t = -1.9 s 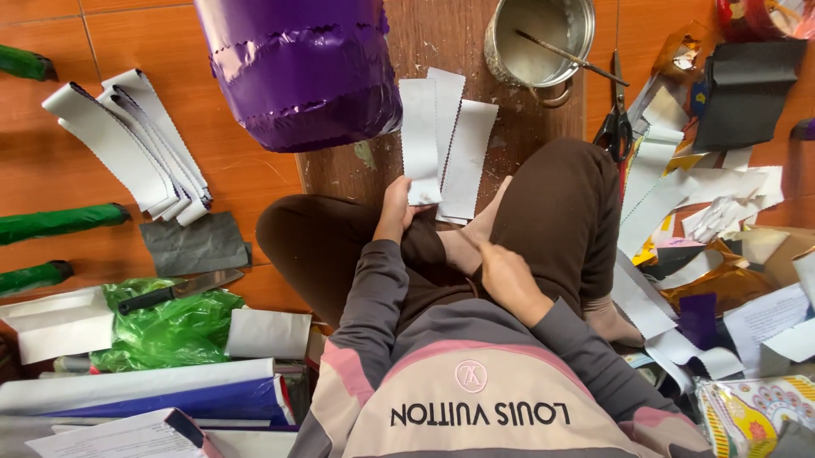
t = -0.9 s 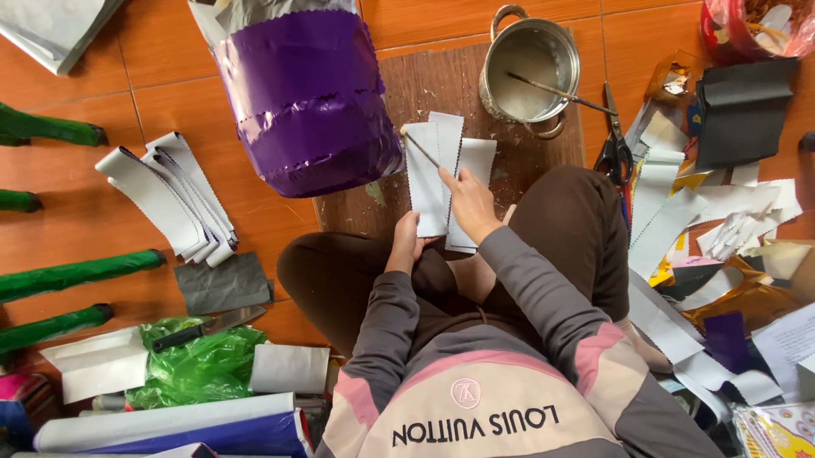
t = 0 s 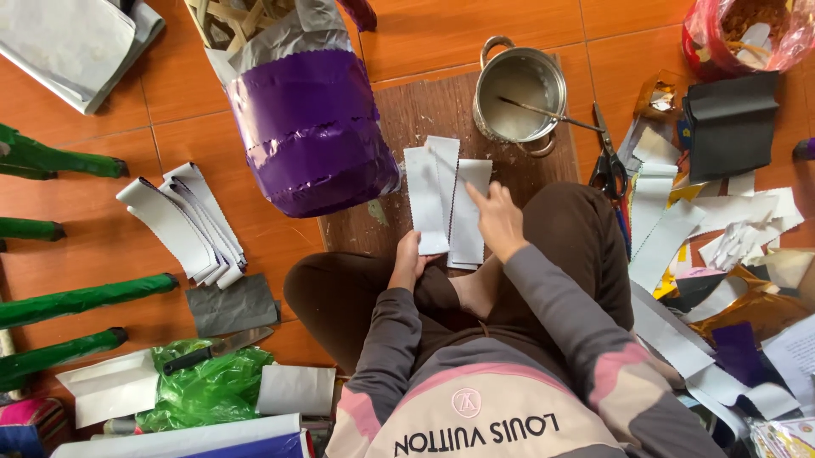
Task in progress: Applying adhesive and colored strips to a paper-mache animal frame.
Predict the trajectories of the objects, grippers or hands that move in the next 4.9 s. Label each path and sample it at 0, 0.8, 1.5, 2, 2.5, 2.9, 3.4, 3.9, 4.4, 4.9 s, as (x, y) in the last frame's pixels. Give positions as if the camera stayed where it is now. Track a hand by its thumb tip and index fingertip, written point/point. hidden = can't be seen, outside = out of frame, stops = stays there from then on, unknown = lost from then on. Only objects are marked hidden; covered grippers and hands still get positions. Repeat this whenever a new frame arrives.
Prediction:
bamboo animal frame with purple paper: (303, 102) (303, 102) (303, 102) (303, 102) (303, 102) (303, 102) (303, 102) outside outside outside
glue spreading stick: (450, 168) (443, 167) (495, 161) (540, 113) stops
purple paper strip with white back: (427, 200) (428, 200) (419, 210) (420, 205) (427, 203) (304, 61) outside (294, 4) (299, 11) (301, 15)
left hand: (419, 230)/(430, 226) (420, 230)/(430, 226) (415, 232)/(429, 227) (409, 231)/(399, 208) (367, 235)/(367, 228) (142, 77)/(193, 71) (187, 5)/(226, 32) (224, 19)/(254, 17) (222, 36)/(230, 4) (220, 36)/(238, 7)
right hand: (487, 206)/(468, 184) (478, 200)/(459, 180) (484, 184)/(485, 179) (444, 247)/(441, 243) (497, 172)/(482, 174) outside outside outside/(329, 4) outside outside

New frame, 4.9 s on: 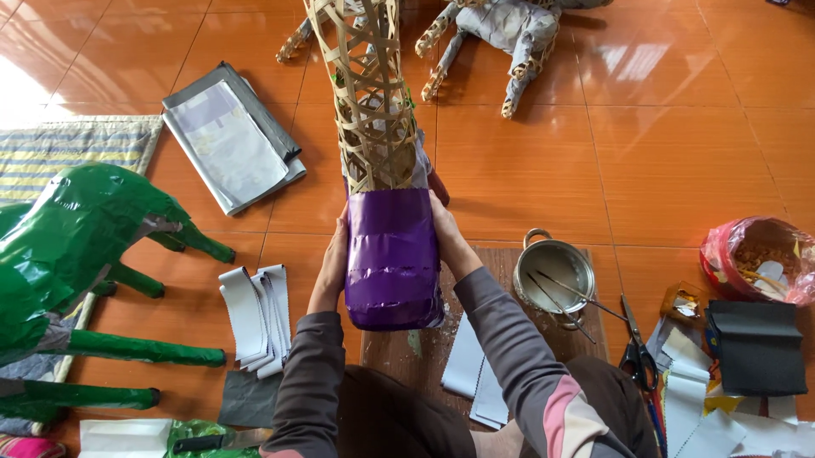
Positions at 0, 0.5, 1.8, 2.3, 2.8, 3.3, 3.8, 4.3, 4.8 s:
glue spreading stick: (560, 307) (560, 307) (546, 282) (524, 286) (492, 317) (469, 351) (510, 400) (467, 303) (486, 323)
purple paper strip with white back: (463, 354) (463, 354) (464, 321) (472, 327) (462, 332) (463, 334) (464, 324) (463, 330) (465, 332)
left hand: (338, 218)/(353, 201) (337, 214)/(352, 200) (455, 361)/(432, 342) (444, 356)/(438, 354) (452, 359)/(456, 353) (459, 368)/(466, 367) (456, 355)/(467, 353) stops
right hand: (429, 189)/(409, 194) (438, 210)/(414, 208) (565, 301)/(566, 295) (527, 326)/(523, 314) (523, 350)/(517, 342) (509, 391)/(498, 372) (534, 429)/(526, 415) (484, 328)/(479, 317) (505, 357)/(497, 342)

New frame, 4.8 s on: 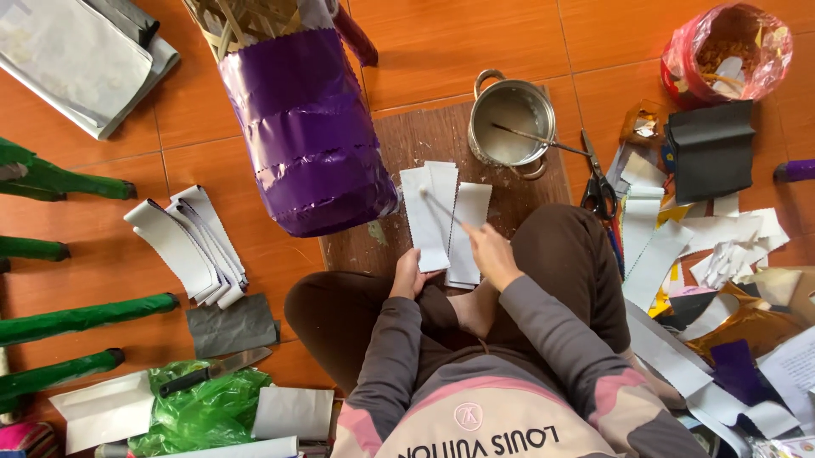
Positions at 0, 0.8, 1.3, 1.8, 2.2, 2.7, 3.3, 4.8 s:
bamboo animal frame with purple paper: (295, 95) (295, 95) (295, 95) (295, 95) (295, 95) (295, 95) (295, 95) (363, 180)
glue spreading stick: (444, 211) (436, 198) (450, 215) (523, 172) (583, 173) stops
purple paper strip with white back: (424, 219) (424, 216) (415, 216) (406, 218) (434, 230) (336, 154) (291, 48) (347, 166)
left hand: (419, 246)/(432, 242) (423, 248)/(430, 241) (414, 268)/(416, 252) (403, 262)/(402, 253) (415, 250)/(417, 241) (252, 185)/(261, 181) (218, 60)/(236, 67) (280, 175)/(314, 151)
right hand: (468, 238)/(459, 224) (462, 222)/(450, 206) (471, 230)/(463, 224) (528, 178)/(524, 174) (439, 228)/(430, 208) (416, 85)/(400, 98) (348, 3)/(348, 17) (440, 121)/(383, 104)

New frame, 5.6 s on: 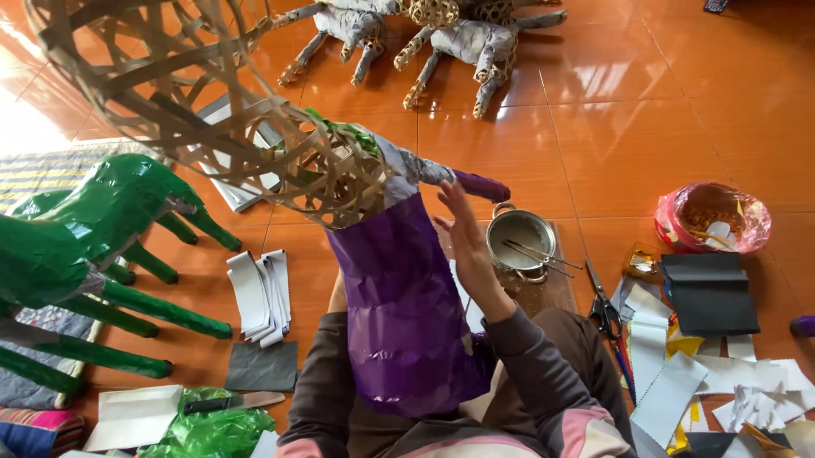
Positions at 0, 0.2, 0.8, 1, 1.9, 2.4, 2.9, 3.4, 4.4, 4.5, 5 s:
bamboo animal frame with purple paper: (376, 229) (384, 231) (386, 229) (390, 229) (412, 228) (416, 218) (413, 183) (406, 177) (451, 186) (450, 187) (443, 185)
left hand: (355, 243)/(382, 242) (359, 253)/(377, 251) (368, 255)/(383, 247) (379, 241)/(399, 234) (368, 219)/(393, 204) (370, 219)/(393, 203) (387, 227)/(373, 212) (377, 267)/(347, 236) (412, 279)/(404, 263) (411, 282)/(403, 263) (410, 278)/(399, 253)
right hand: (453, 223)/(454, 184) (443, 232)/(422, 198) (439, 230)/(424, 196) (444, 230)/(428, 197) (419, 233)/(461, 158) (422, 220)/(464, 143) (432, 106)/(510, 54) (443, 133)/(432, 96) (472, 264)/(484, 241) (471, 266)/(485, 240) (462, 267)/(482, 233)

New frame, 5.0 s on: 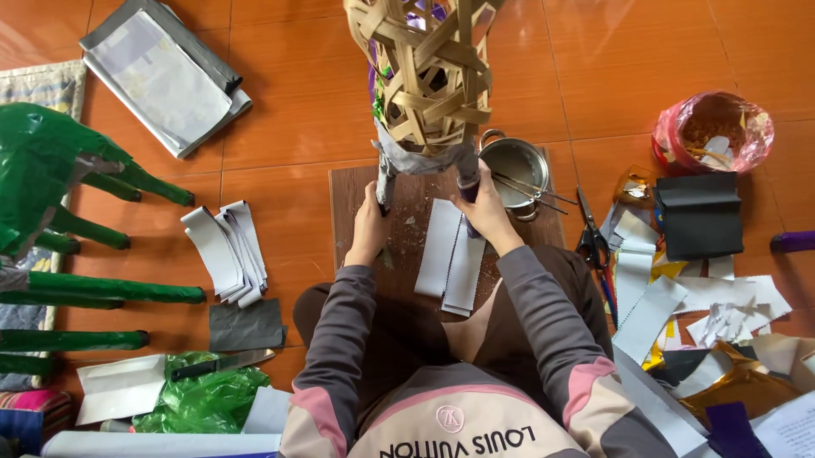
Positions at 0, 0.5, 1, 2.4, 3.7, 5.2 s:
bamboo animal frame with purple paper: (427, 102) (464, 92) (439, 106) (453, 103) stops
glue spreading stick: (531, 196) (531, 196) (531, 196) hidden (449, 216) (521, 193)
left hand: (391, 209)/(376, 181) (402, 203)/(397, 179) (402, 210)/(388, 185) (428, 279)/(424, 271) (443, 280)/(446, 268) (418, 245)/(434, 242)
right hand: (450, 195)/(473, 154) (480, 194)/(508, 171) (465, 194)/(483, 161) unknown

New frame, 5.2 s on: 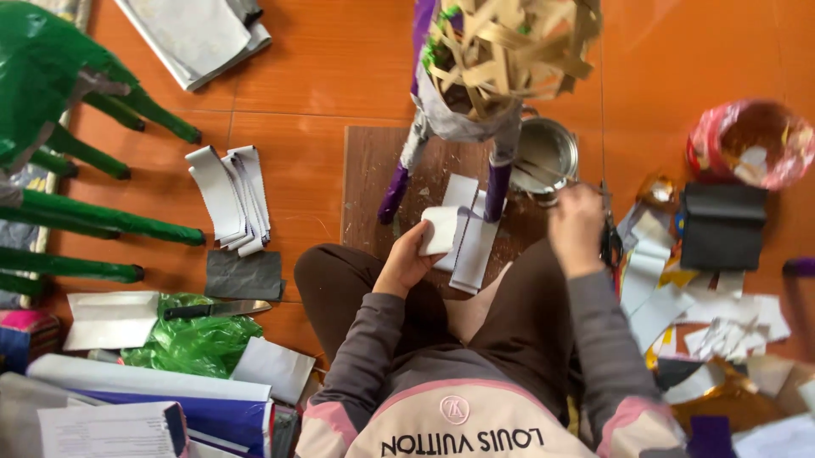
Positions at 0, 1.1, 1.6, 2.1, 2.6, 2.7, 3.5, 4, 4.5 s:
glue spreading stick: (545, 183) (583, 181) stops
purple paper strip with white back: (439, 230) (431, 167) (430, 164) (431, 163) (420, 147) (417, 148) (408, 170) (412, 194) (432, 190)
left hand: (424, 221)/(441, 220) (421, 180)/(406, 155) (428, 180)/(415, 157) (426, 178)/(412, 157) (430, 184)/(420, 153) (431, 187)/(419, 151) (403, 197)/(367, 174) (387, 174)/(402, 160) (407, 169)/(404, 144)
right hand: (546, 210)/(549, 205) (458, 171)/(449, 175) (489, 172)/(529, 139) (490, 179)/(528, 152) (417, 175)/(420, 151) (417, 179)/(413, 159) (414, 181)/(446, 143) (412, 203)/(425, 189) (434, 193)/(437, 179)

